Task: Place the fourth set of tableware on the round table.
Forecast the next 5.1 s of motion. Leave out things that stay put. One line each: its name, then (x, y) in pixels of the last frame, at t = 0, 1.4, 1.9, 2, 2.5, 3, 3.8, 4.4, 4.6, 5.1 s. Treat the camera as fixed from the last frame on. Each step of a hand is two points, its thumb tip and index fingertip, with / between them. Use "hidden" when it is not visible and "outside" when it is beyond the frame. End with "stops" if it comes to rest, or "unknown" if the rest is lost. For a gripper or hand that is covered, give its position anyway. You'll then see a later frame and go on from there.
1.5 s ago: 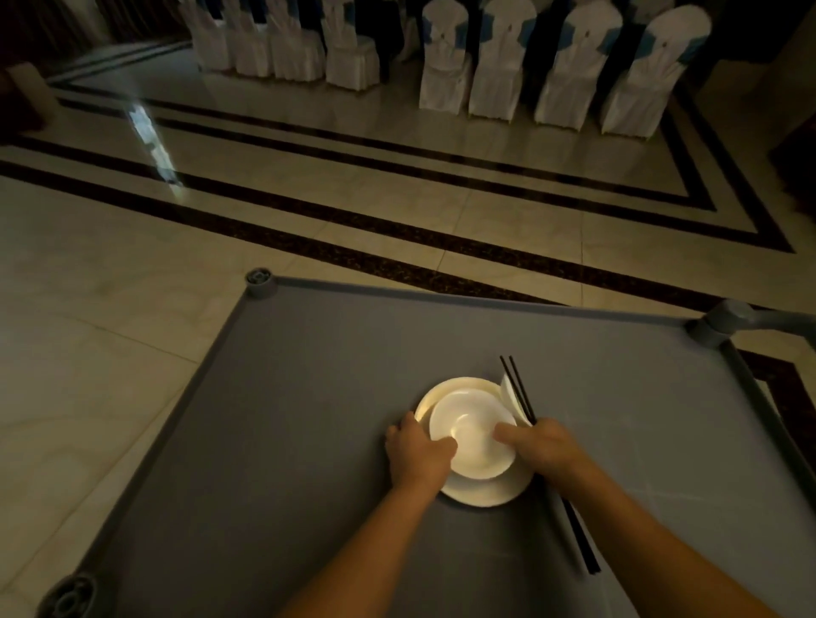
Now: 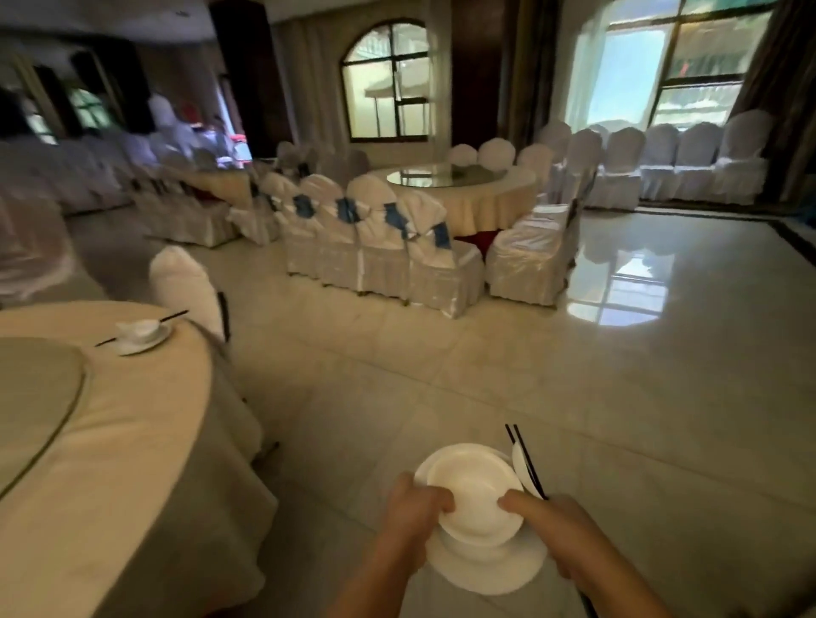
white plate: (482, 525) (294, 272) (267, 249) (259, 242) (196, 229) (146, 233) (36, 245) outside outside outside
small white bowl: (474, 497) (287, 262) (261, 241) (254, 235) (189, 221) (137, 227) (25, 240) outside outside outside
white soup spoon: (524, 471) (300, 244) (272, 225) (263, 220) (196, 204) (140, 212) (21, 223) outside outside outside
pair of black chopsticks: (551, 520) (322, 256) (290, 238) (282, 232) (217, 216) (164, 223) (48, 231) outside outside outside
left hand: (455, 508)/(444, 483) (281, 267)/(272, 271) (258, 244)/(249, 250) (251, 237)/(242, 241) (189, 228)/(181, 232) (139, 228)/(129, 234) (28, 242)/(17, 251) outside outside outside
right hand: (502, 508)/(503, 508) (295, 250)/(302, 258) (269, 229)/(274, 240) (261, 224)/(265, 235) (196, 213)/(202, 217) (142, 220)/(147, 227) (28, 233)/(34, 238) outside outside outside

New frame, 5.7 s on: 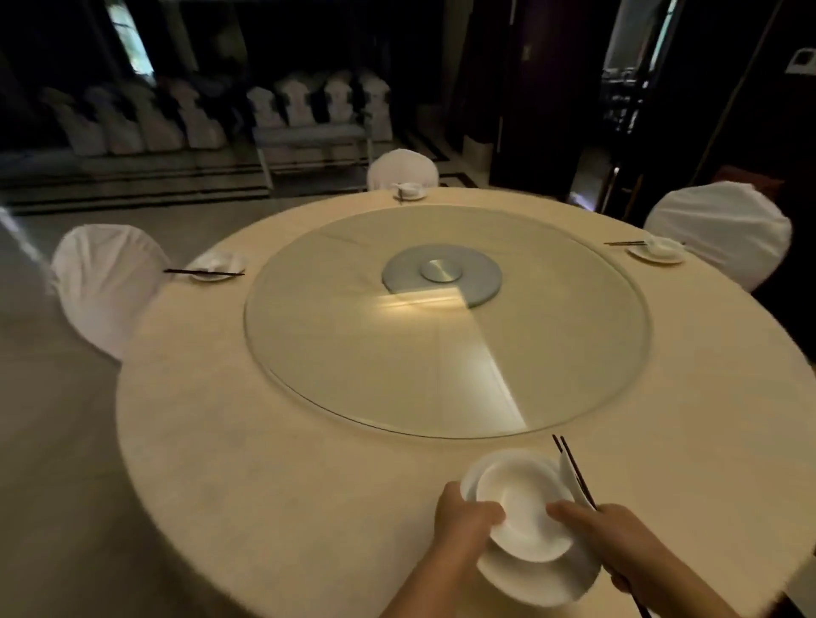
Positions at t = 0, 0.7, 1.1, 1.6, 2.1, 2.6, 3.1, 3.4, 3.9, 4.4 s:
white plate: (529, 533) (516, 543) (505, 549) stops
small white bowl: (524, 508) (504, 542) (492, 550) (499, 548) stops
white soup spoon: (571, 480) (544, 503) (534, 515) (539, 520) (495, 556) (520, 544) stops
pair of black chopsticks: (602, 525) (589, 564) (577, 574) (591, 578) (575, 611) (597, 558) (628, 536) (653, 565) (605, 577) (540, 558)
left hand: (504, 512)/(481, 490) (504, 529)/(464, 511) (477, 543)/(435, 523) (485, 530)/(468, 520) (498, 566)/(500, 543) (529, 590)/(489, 565) (645, 606)/outside outside outside outside
right hand: (551, 513)/(564, 541) (532, 528)/(554, 540) (526, 540)/(545, 548) (550, 545)/(547, 548) (544, 597)/(548, 617) (563, 546)/(562, 558) (602, 503)/(592, 507) (624, 536)/(619, 544) outside outside

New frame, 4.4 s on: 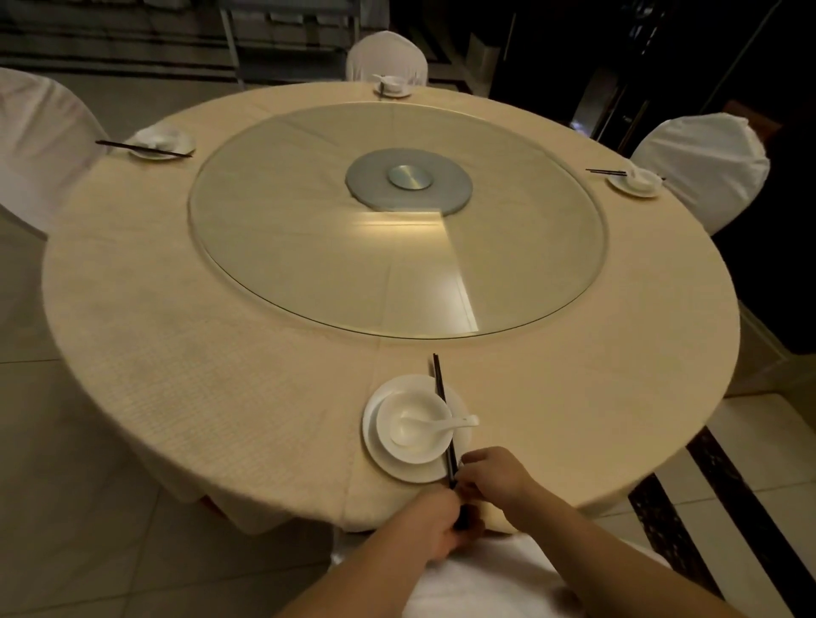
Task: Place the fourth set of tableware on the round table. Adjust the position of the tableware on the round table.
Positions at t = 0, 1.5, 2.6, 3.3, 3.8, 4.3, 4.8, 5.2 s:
white plate: (417, 428) (417, 428) (438, 429) (434, 432) (434, 431) (448, 427) stops
small white bowl: (413, 426) (413, 426) (438, 426) stops
white soup spoon: (435, 426) (435, 426) (458, 429) (454, 432) (456, 430) (495, 452) hidden hidden
pair of black chopsticks: (447, 436) (445, 440) (468, 439) (463, 443) (463, 441) (438, 436) stops
left hand: (470, 498)/(480, 494) (367, 472)/(360, 455) (393, 442)/(404, 426) (393, 449)/(399, 422) (393, 453)/(402, 432) (404, 462)/(383, 422) (781, 310)/(735, 275) outside
right hand: (466, 489)/(466, 490) (488, 470)/(477, 465) (490, 470)/(489, 464) (489, 474)/(493, 469) (491, 471)/(493, 473) (555, 480)/(547, 458) outside outside

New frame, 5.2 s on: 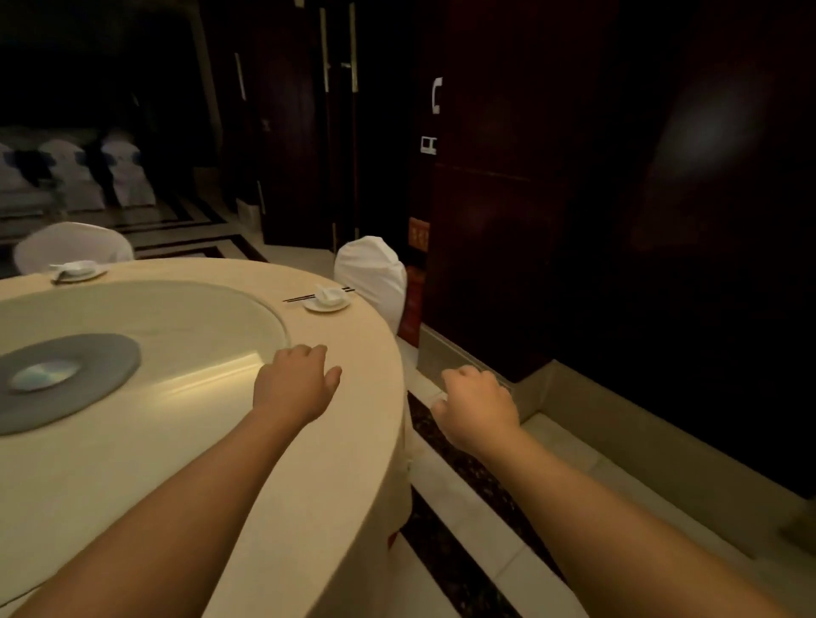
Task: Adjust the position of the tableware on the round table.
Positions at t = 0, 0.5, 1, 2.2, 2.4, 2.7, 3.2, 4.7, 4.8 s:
left hand: (336, 365)/(320, 351) (397, 318)/(385, 313) (399, 274)/(385, 273) (338, 286)/(325, 295) (331, 294)/(320, 306) (327, 299)/(318, 315) (328, 298)/(326, 317) (328, 300)/(326, 306) (328, 300)/(325, 307)
right hand: (435, 395)/(443, 377) (476, 321)/(479, 309) (460, 266)/(457, 259) (350, 244)/(339, 241) (340, 249)/(329, 247) (328, 258)/(319, 260) (333, 283)/(330, 284) (343, 290)/(344, 287) (343, 290)/(345, 287)

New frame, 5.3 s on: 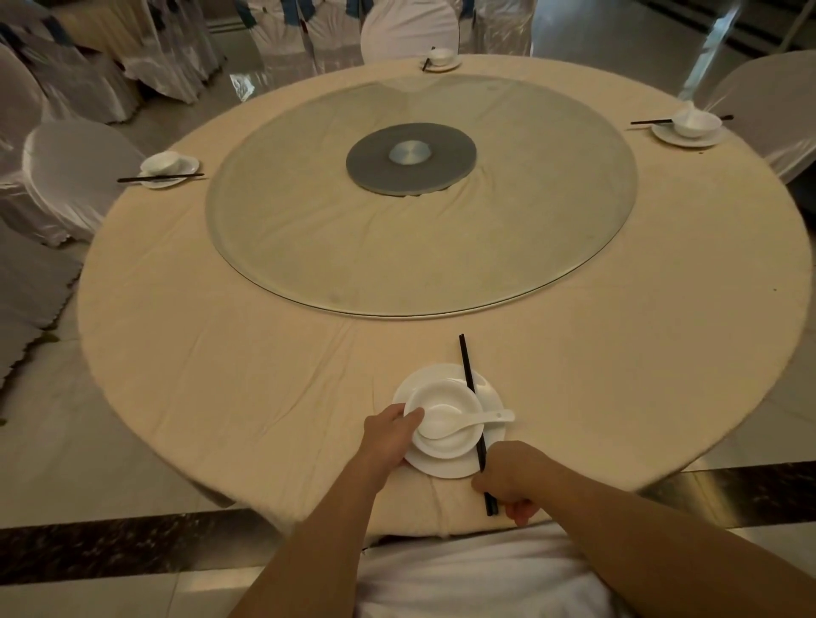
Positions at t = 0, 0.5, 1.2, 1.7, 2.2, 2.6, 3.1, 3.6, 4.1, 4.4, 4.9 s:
white soup spoon: (463, 420) (462, 420) (464, 421) (473, 436) (473, 436) hidden hidden hidden hidden hidden hidden
pair of black chopsticks: (477, 423) (476, 422) (476, 421) (518, 360) stops
left hand: (419, 407)/(417, 406) (416, 408)/(418, 408) (411, 406)/(414, 407) (414, 355)/(387, 341) (471, 349)/(443, 329) (615, 316)/(575, 298) outside/(804, 269) outside outside outside/(803, 93) (782, 92)/(750, 102)
right hand: (487, 483)/(503, 500) (485, 480)/(503, 498) (483, 479)/(513, 488) (519, 364)/(541, 371) (646, 357)/(675, 311) (793, 346)/outside outside outside outside outside outside

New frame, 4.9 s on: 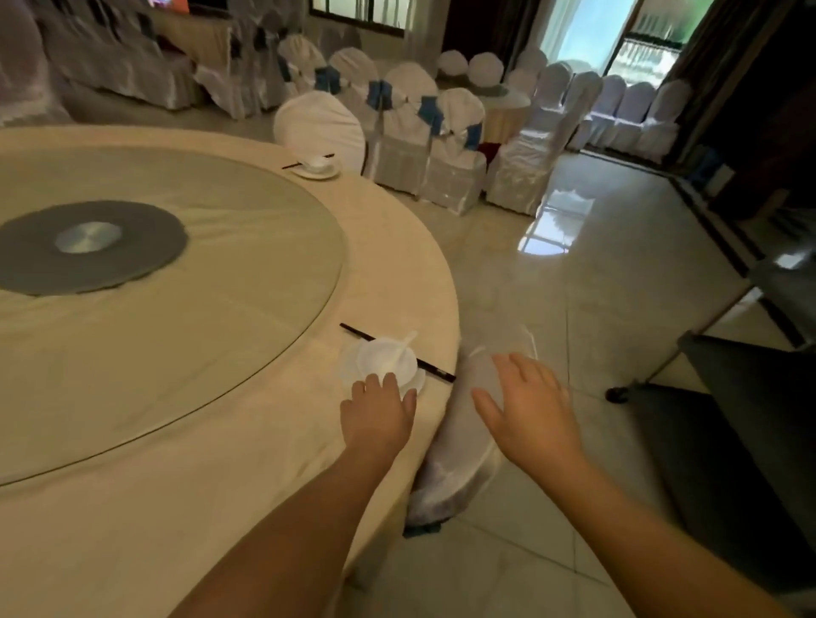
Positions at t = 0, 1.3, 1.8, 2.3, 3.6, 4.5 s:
left hand: (410, 392)/(389, 381) (387, 371)/(361, 391) (401, 385)/(379, 383) (396, 375)/(366, 395) (383, 390)/(349, 404) (389, 387)/(353, 399)
right hand: (477, 387)/(495, 361) (439, 340)/(436, 342) (430, 351)/(435, 352) (431, 355)/(447, 351) (431, 353)/(440, 351) (418, 336)/(402, 327)

